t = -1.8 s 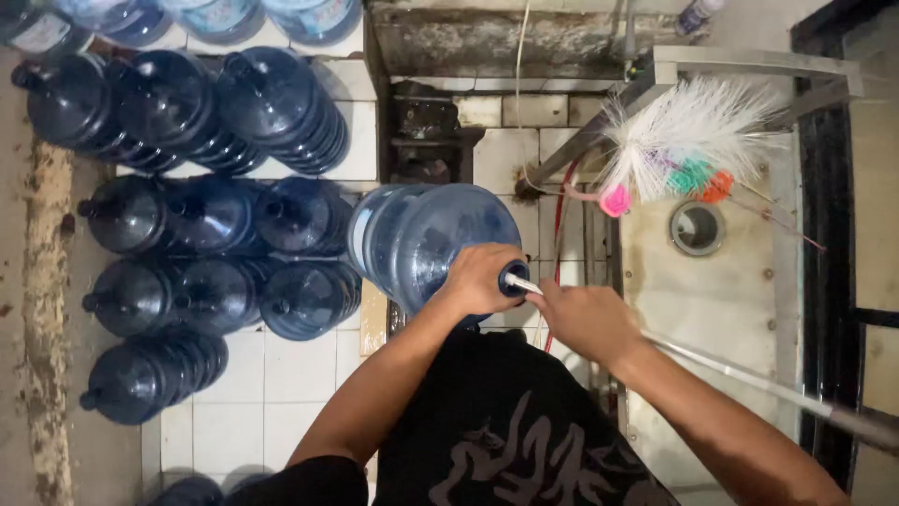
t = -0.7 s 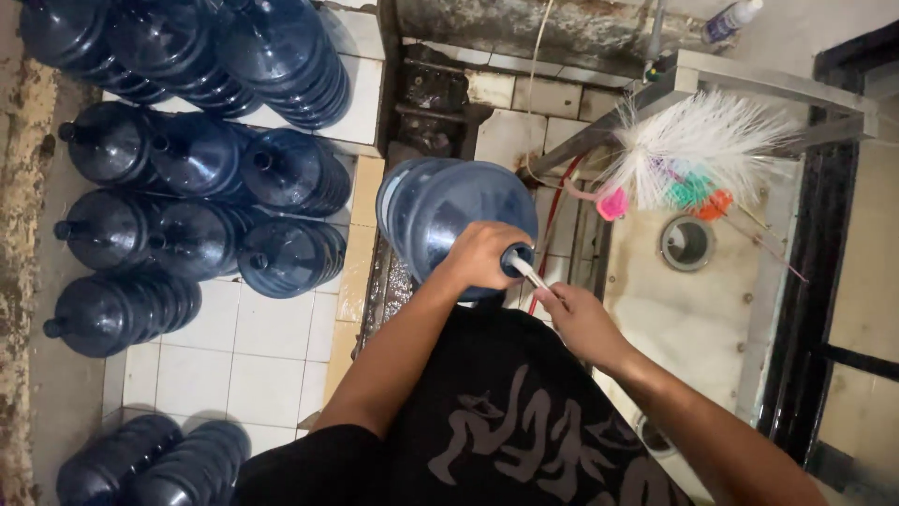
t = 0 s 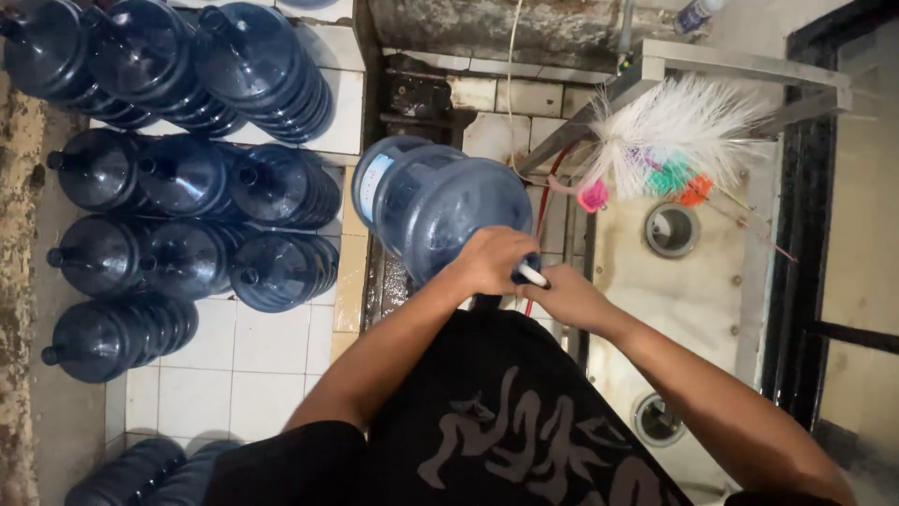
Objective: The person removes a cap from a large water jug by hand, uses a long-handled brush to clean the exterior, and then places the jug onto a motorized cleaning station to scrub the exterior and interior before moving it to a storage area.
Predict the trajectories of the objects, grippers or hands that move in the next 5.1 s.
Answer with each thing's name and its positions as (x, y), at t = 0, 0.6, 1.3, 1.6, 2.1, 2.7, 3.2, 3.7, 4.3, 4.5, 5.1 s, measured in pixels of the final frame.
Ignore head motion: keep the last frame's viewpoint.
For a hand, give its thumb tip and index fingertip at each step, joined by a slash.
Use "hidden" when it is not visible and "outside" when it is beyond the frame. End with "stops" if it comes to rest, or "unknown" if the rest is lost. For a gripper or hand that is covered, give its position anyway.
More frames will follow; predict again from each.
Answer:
large blue water jug: (442, 211) (438, 212) (446, 210) (439, 208) (448, 211) (457, 216) (430, 221) (457, 228) (506, 199) (508, 199) (542, 123)
long metal-handled brush with white head: (562, 298) (641, 326) (665, 334) (598, 366) (680, 272) (688, 325) (690, 325) (671, 320) (701, 166) (686, 164) (727, 127)
left hand: (524, 288)/(529, 260) (504, 280)/(508, 254) (511, 283)/(517, 263) (514, 266)/(514, 243) (520, 249)/(522, 221) (504, 292)/(520, 267) (471, 240)/(468, 217) (475, 236)/(471, 220) (506, 215)/(503, 195) (509, 214)/(506, 192) (460, 167)/(449, 135)
right hand: (521, 290)/(532, 296) (509, 289)/(531, 289) (533, 303)/(559, 303) (522, 278)/(533, 299) (528, 242)/(549, 252) (536, 305)/(564, 301) (627, 283)/(634, 305) (693, 241)/(684, 247) (678, 162)/(693, 156) (647, 172)/(689, 151) (621, 178)/(591, 178)

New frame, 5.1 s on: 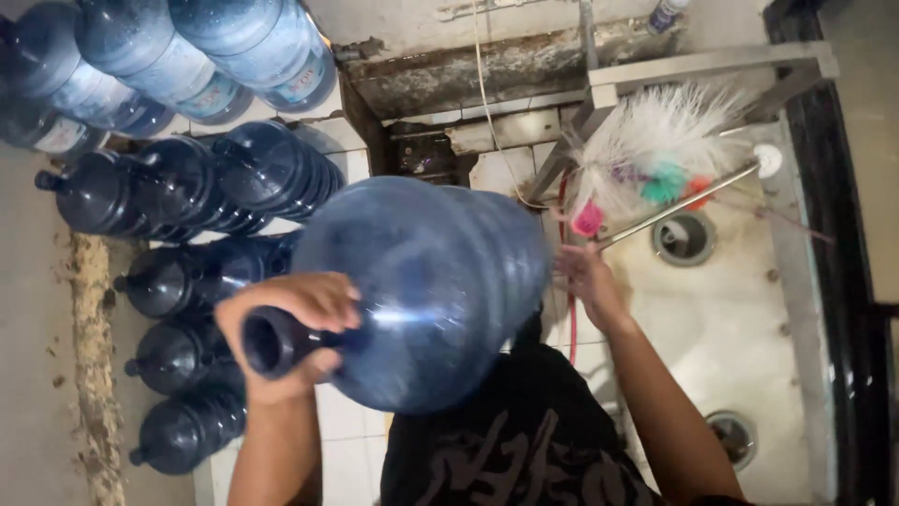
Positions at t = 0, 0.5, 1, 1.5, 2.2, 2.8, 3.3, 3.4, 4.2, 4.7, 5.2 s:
large blue water jug: (421, 288) (465, 252) (543, 314) (527, 321) (504, 329) (505, 342) (580, 418) (609, 452) outside outside outside
left hand: (337, 354)/(324, 325) (322, 245)/(309, 214) (416, 228)/(433, 227) (416, 257)/(438, 255) (435, 260)/(465, 256) (448, 297)/(485, 302) (489, 307)/(523, 315) (492, 293)/(523, 299) (654, 454)/(677, 490) outside outside
right hand: (593, 247)/(567, 247) (618, 255)/(610, 253) (541, 456)/(671, 398) (429, 463)/(493, 410) (334, 503)/(319, 444) outside/(342, 460) outside outside outside outside outside

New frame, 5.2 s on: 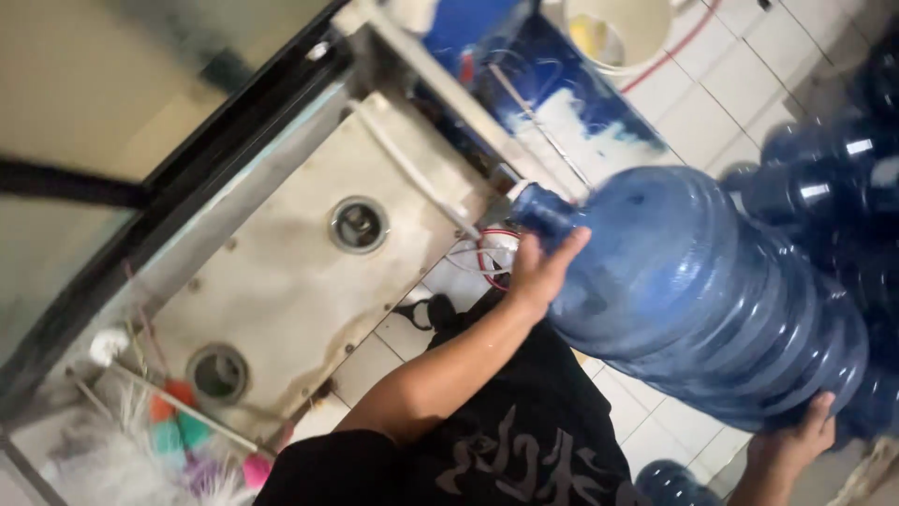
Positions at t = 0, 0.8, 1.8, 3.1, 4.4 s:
large blue water jug: (695, 295) (683, 404) (648, 369) (581, 275) (531, 225)
left hand: (582, 232)/(572, 213) (601, 314)/(580, 318) (576, 294)/(558, 295) (505, 208)/(492, 225) (507, 142)/(485, 116)
right hand: (828, 400)/(820, 375) (774, 460)/(772, 465) (726, 417)/(721, 422) (663, 295)/(660, 312) (598, 257)/(620, 245)

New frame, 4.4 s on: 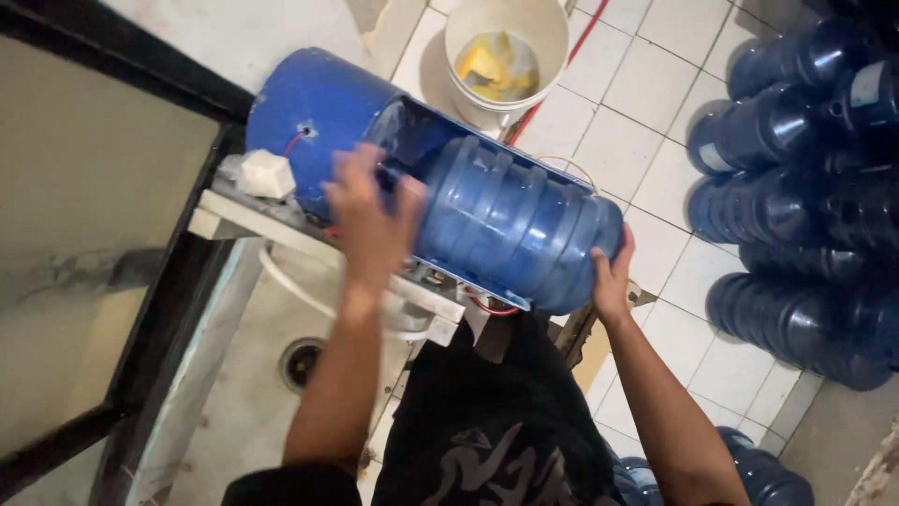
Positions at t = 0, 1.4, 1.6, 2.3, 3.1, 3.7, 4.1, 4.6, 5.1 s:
large blue water jug: (508, 225) (481, 256) (484, 255) (484, 241) (480, 242) (508, 268) (491, 274) (492, 277) (499, 288)
left hand: (413, 188)/(380, 158) (492, 270)/(472, 223) (489, 266)/(468, 229) (500, 270)/(485, 219) (505, 271)/(490, 218) (486, 258)/(458, 214) (474, 263)/(465, 227) (481, 269)/(467, 227) (482, 264)/(444, 221)
right hand: (596, 249)/(625, 224) (575, 232)/(558, 246) (581, 244)/(558, 250) (516, 335)/(567, 300) (566, 224)/(555, 233) (526, 351)/(581, 335) (568, 289)/(599, 266) (572, 258)/(565, 270) (571, 307)/(605, 291)

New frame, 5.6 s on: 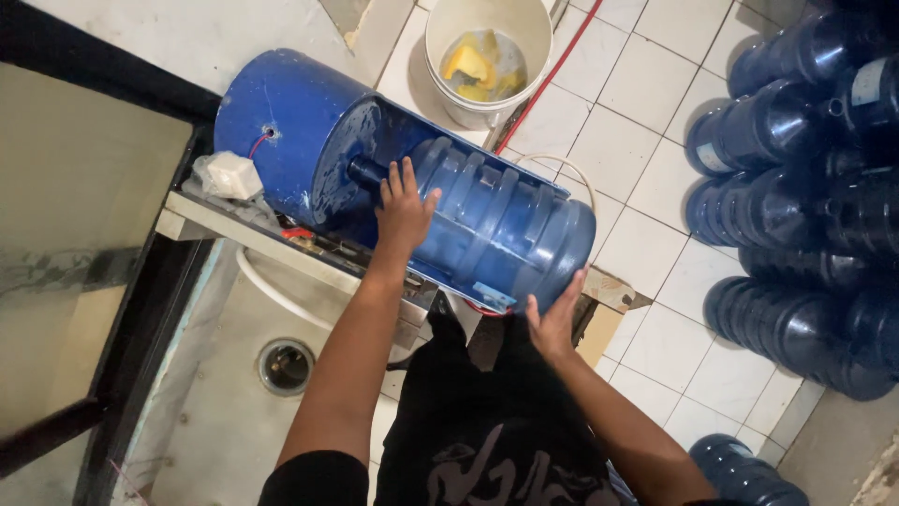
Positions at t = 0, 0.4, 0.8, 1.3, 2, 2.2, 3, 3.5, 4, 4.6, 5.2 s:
large blue water jug: (485, 225) (467, 237) (471, 239) (484, 227) (513, 260) (572, 292) outside (473, 212) (98, 380) (179, 273) (142, 365)
left hand: (439, 195)/(406, 161) (434, 194)/(414, 158) (438, 197)/(418, 158) (265, 101)/(214, 146) (482, 197)/(438, 173) (535, 243)/(482, 215) (704, 298)/(690, 261) (320, 326)/(338, 265) (265, 366)/(272, 327) (319, 318)/(336, 290) (242, 404)/(253, 368)
right hand: (530, 298)/(583, 272) (567, 227)/(582, 228) (560, 217)/(551, 225) (553, 266)/(599, 250) (583, 295)/(600, 289) (654, 333)/(664, 322) outside (674, 398)/(777, 277) outside outside outside

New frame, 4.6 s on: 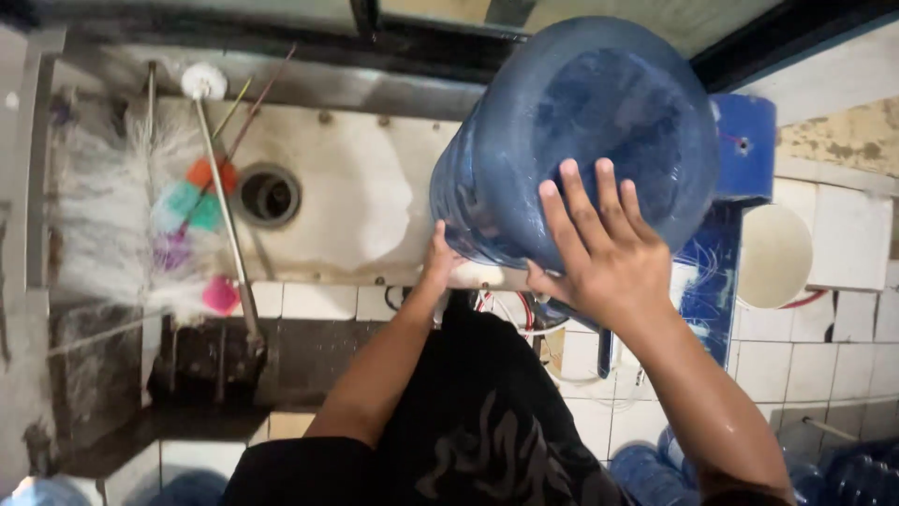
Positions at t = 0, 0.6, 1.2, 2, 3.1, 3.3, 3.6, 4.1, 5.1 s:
large blue water jug: (576, 148) (558, 158) (528, 184) (542, 180) (523, 223) (523, 239) (538, 245) (549, 217) (533, 202)
red valve lever: (536, 187) (536, 187) (536, 187) (696, 221) (703, 230) stops
left hand: (440, 225)/(456, 228) (429, 209)/(421, 196) (442, 225)/(395, 155) (499, 174)/(493, 79) (584, 159)/(577, 87) (623, 195)/(591, 139) (649, 278)/(630, 229) (597, 331)/(646, 288) (528, 203)/(533, 106)
right hand: (531, 258)/(544, 187) (529, 278)/(522, 208) (504, 313)/(487, 257) (704, 193)/(682, 216) (579, 226)/(629, 164) (579, 270)/(645, 226) (709, 200)/(732, 183) (601, 147)/(579, 114) (607, 230)/(633, 198)

